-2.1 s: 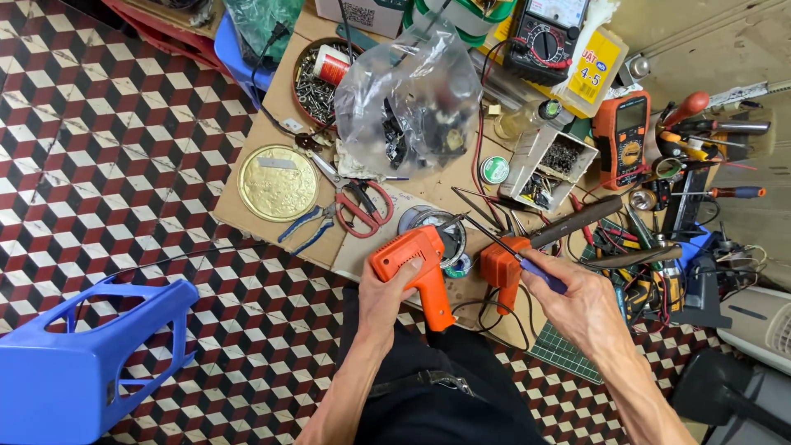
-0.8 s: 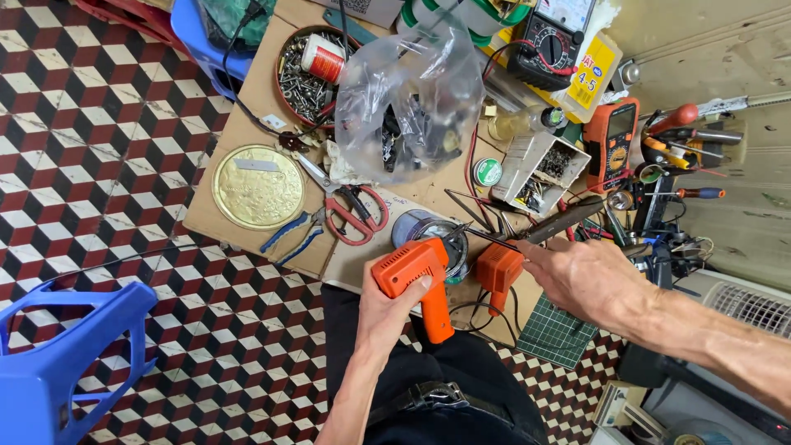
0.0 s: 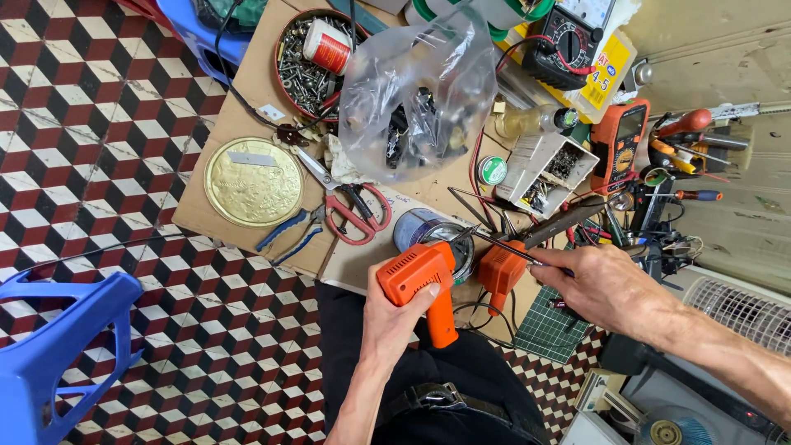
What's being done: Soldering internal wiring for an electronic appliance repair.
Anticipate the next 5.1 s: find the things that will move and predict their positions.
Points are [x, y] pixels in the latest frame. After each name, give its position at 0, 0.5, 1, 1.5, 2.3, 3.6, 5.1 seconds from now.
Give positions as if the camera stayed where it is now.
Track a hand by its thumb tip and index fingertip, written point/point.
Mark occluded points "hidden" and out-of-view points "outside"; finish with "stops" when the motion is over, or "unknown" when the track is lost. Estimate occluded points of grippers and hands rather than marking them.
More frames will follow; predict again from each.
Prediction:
large orange soldering gun: [419, 276] [418, 274] [421, 276] [427, 290] [439, 281] [434, 278] [433, 272]
purple-handled file: [531, 258] [530, 258] [535, 259] [547, 276] [546, 286] [539, 255] [541, 258]
left hand: [434, 288]/[404, 263] [435, 287]/[407, 263] [438, 289]/[409, 264] [441, 304]/[410, 274] [429, 313]/[464, 299] [430, 319]/[467, 309] [429, 318]/[463, 304]
right hand: [533, 272]/[530, 251] [532, 271]/[533, 255] [537, 270]/[536, 255] [555, 291]/[552, 273] [552, 305]/[549, 280] [556, 272]/[544, 249] [549, 267]/[543, 253]

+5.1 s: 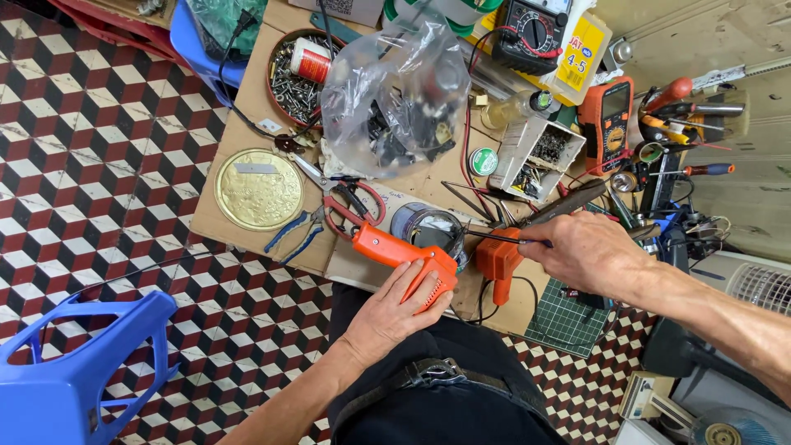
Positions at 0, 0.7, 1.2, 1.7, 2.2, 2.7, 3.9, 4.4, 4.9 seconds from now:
large orange soldering gun: [418, 266] [426, 264] [515, 305] [618, 337] [649, 328] [641, 310] [628, 184] [618, 185] [627, 191]
small orange soldering gun: [498, 257] [498, 257] [498, 257] hidden hidden hidden [514, 261] [504, 256] [515, 259]
purple-handled file: [520, 241] [523, 238] [591, 307] [558, 297] stops
left hand: [419, 312]/[449, 294] [423, 310]/[458, 293] [505, 338]/[513, 286] [633, 363]/[625, 330] [653, 380]/[624, 315] [644, 370]/[620, 297] [534, 289]/[508, 254] [522, 274]/[497, 242] [528, 278]/[508, 244]
right hand: [525, 249]/[522, 237] [534, 252]/[533, 239] [603, 311]/[601, 308] [596, 342]/[640, 289] [624, 306]/[690, 265] [608, 288]/[651, 248] [604, 206]/[604, 197] stops

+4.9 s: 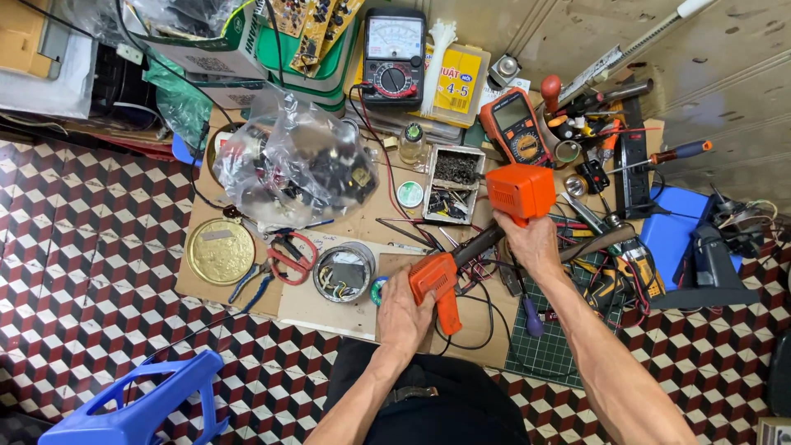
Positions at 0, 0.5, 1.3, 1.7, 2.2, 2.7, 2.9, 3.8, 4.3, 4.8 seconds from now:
large orange soldering gun: [520, 192] [510, 190] [535, 214] [521, 247] [488, 269] [477, 276] [499, 290] [526, 304] [533, 196] [530, 197]
small orange soldering gun: [435, 278] [433, 278] [373, 358] [330, 315] [343, 321] [357, 328] [360, 339] stops
small spool of solder wire: [379, 290] [379, 290] [379, 290] [379, 290] [379, 290] [379, 290] [379, 290] [379, 290] [379, 290] [408, 275]
left hand: [431, 295]/[406, 265] [431, 291]/[405, 259] [384, 387]/[342, 356] [336, 334]/[300, 325] [339, 343]/[313, 316] [356, 340]/[328, 309] [348, 331]/[335, 322] [437, 278]/[449, 263] [443, 277]/[442, 273] [426, 251]/[428, 251]
right hand: [498, 217]/[505, 206] [494, 216]/[503, 209] [501, 237]/[507, 226] [484, 267]/[490, 259] [449, 282]/[457, 277] [441, 287]/[450, 279] [455, 295]/[464, 290] [479, 303]/[484, 302] [501, 214]/[505, 218] [497, 214]/[507, 214]

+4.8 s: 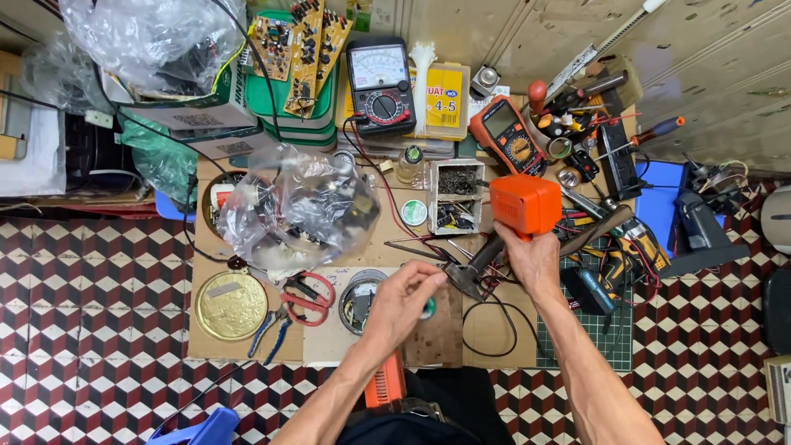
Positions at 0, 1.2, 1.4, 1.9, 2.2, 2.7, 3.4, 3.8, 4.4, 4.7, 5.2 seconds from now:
large orange soldering gun: [525, 204] [457, 356] [449, 355] [438, 348] [435, 348] [435, 346] [434, 350] [429, 358] [427, 358] [432, 359] [447, 358]
small spool of solder wire: [426, 308] [321, 363] [305, 371] stops
left hand: [440, 281]/[441, 279] [344, 327]/[348, 323] [350, 321]/[350, 320] stops
right hand: [498, 226]/[506, 223] [424, 376]/[429, 377] [418, 378]/[423, 379] [410, 371]/[416, 366] [408, 370]/[413, 365] [407, 369]/[412, 362] [408, 369]/[415, 348] [411, 373]/[408, 351] [409, 374]/[406, 352] [424, 377]/[421, 363] [457, 381]/[453, 369]

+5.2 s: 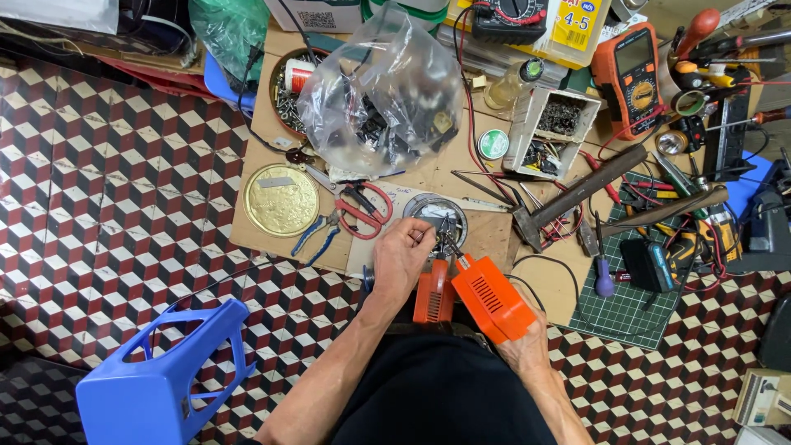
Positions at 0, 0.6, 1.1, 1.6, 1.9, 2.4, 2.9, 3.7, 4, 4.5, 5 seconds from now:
large orange soldering gun: [492, 298] [501, 293] [504, 291] [505, 290] [508, 291] [511, 288] [520, 281] [517, 283] [529, 282] [525, 284] [522, 284]
right hand: [498, 321]/[496, 309] [486, 314]/[489, 306] [481, 305]/[483, 285] [477, 301]/[482, 279] [478, 303]/[482, 277] [479, 304]/[490, 276] [485, 297]/[488, 291] [483, 302]/[489, 287] [491, 296]/[496, 293] [489, 300]/[495, 291] [486, 302]/[494, 291]

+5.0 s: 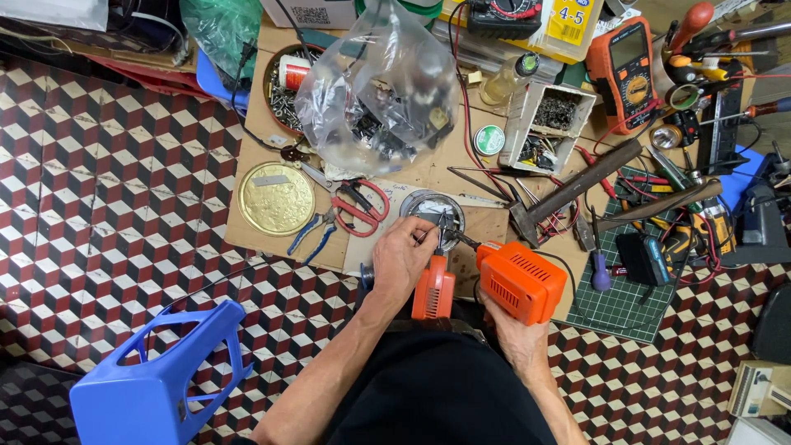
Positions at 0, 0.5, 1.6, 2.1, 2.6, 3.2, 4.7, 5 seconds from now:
large orange soldering gun: [520, 282] [520, 282] [507, 289] [503, 291] [502, 292] [500, 293] [508, 290] [506, 289]
left hand: [435, 233]/[428, 232] [436, 234]/[429, 233] [435, 234]/[430, 232] [436, 233]/[430, 231] [437, 235]/[431, 231] [438, 236]/[432, 231] [411, 279]/[429, 263] [412, 278]/[431, 266]

